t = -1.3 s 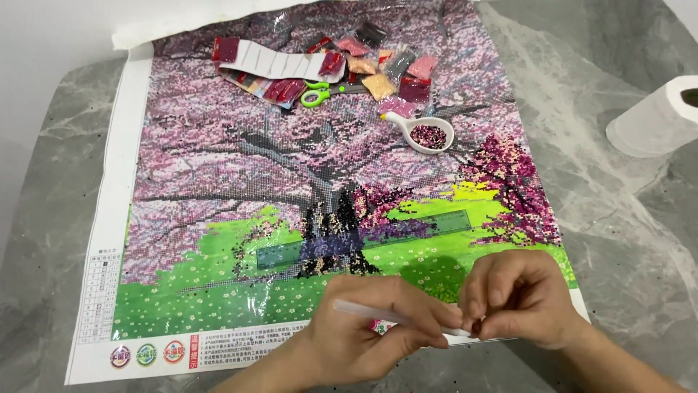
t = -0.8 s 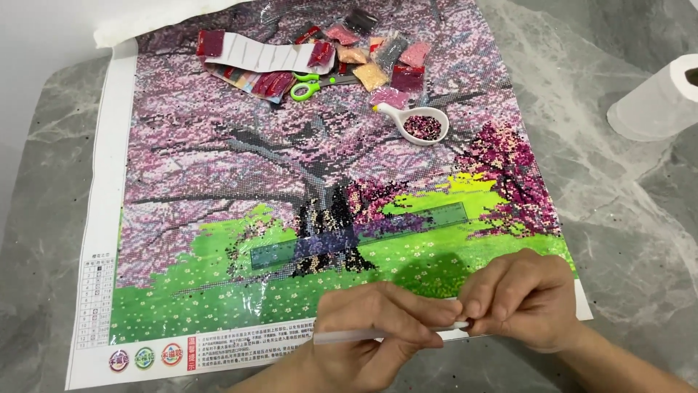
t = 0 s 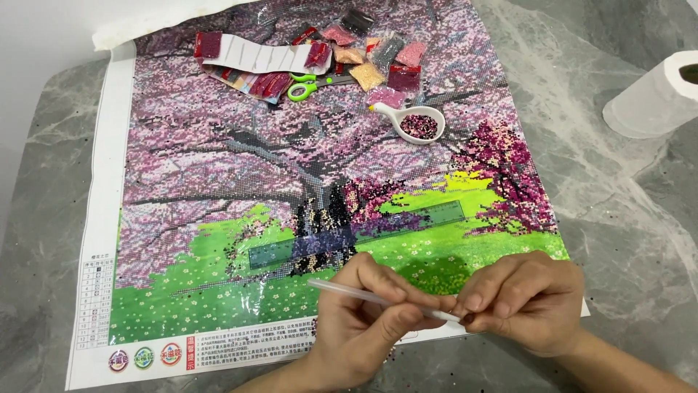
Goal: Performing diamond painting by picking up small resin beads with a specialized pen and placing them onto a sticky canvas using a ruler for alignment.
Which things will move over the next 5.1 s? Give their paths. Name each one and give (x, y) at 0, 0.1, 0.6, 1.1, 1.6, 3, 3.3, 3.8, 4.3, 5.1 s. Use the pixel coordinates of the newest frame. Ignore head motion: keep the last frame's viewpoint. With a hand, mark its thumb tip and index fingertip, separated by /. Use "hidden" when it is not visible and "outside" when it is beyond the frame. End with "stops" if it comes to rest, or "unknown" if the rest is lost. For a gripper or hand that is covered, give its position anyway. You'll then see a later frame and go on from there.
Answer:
translucent diamond painting pen: (384, 300) (383, 298) (383, 305) (394, 294) (326, 303) (318, 316) (314, 300) (322, 317) (315, 306) (351, 190)
transparent blue-green ruler: (356, 234) (356, 234) (356, 234) (356, 234) (356, 234) (356, 234) (356, 234) (356, 234) (356, 234) (379, 229)
left hand: (417, 310)/(396, 299) (416, 308)/(396, 297) (423, 317)/(404, 307) (424, 302)/(403, 293) (363, 312)/(348, 294) (343, 306)/(346, 304) (346, 305)/(342, 296) (345, 307)/(347, 306) (345, 308)/(345, 300) (385, 193)/(382, 192)
right hand: (471, 330)/(497, 315) (469, 329)/(494, 316) (469, 331)/(491, 319) (467, 329)/(489, 319) (442, 245)/(439, 237) (434, 245)/(427, 239) (433, 243)/(424, 233) (428, 249)/(420, 234) (426, 250)/(419, 235) (445, 214)/(416, 208)

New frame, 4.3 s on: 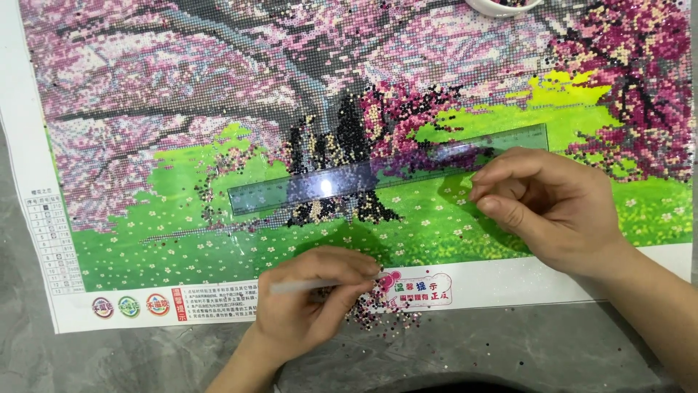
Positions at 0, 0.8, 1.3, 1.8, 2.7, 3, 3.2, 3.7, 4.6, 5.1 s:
translucent diamond painting pen: (322, 284) (381, 118) (401, 123) (409, 136) (409, 130) (404, 123) (349, 87) (336, 60) (364, 62) (379, 67)
transparent blue-green ruler: (388, 169) (413, 163) (415, 175) (422, 178) (424, 177) (423, 177) (395, 183) (379, 186) stops
left hand: (364, 286)/(365, 277) (444, 124)/(438, 121) (441, 127)/(435, 117) (450, 143)/(443, 129) (446, 134)/(445, 121) (440, 130)/(438, 117) (408, 89)/(396, 77) (384, 57)/(378, 49) (387, 75)/(391, 65) (393, 72)/(398, 80)
right hand: (486, 203)/(479, 180) (521, 143)/(478, 135) (515, 157)/(475, 159) (484, 191)/(463, 188) (501, 161)/(474, 166) (501, 162)/(473, 167) (500, 163)/(472, 168) (510, 163)/(471, 166) stops

